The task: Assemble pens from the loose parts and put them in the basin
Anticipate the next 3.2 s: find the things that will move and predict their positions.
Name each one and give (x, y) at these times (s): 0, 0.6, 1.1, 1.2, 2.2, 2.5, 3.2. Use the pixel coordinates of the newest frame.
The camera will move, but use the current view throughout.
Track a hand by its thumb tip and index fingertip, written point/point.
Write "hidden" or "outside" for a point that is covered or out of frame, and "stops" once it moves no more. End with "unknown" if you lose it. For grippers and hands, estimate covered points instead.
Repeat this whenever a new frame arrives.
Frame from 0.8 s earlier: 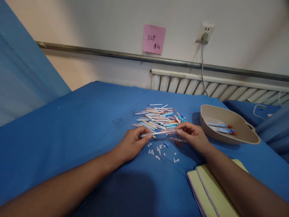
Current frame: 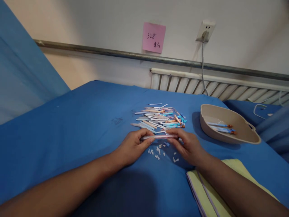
pale pink pen: (160, 137) (159, 139) (159, 140) (159, 140) (158, 141) (160, 142) (162, 130)
left hand: (154, 139)/(155, 140) (155, 141)/(157, 142) (155, 141)/(157, 141) (156, 141)/(158, 142) (155, 144)/(158, 142) (155, 145)/(156, 142) (152, 133)/(150, 141)
right hand: (171, 140)/(168, 132) (169, 141)/(168, 141) (167, 145)/(166, 141) (167, 144)/(166, 143) (165, 147)/(164, 141) (166, 145)/(166, 146) (174, 125)/(169, 128)

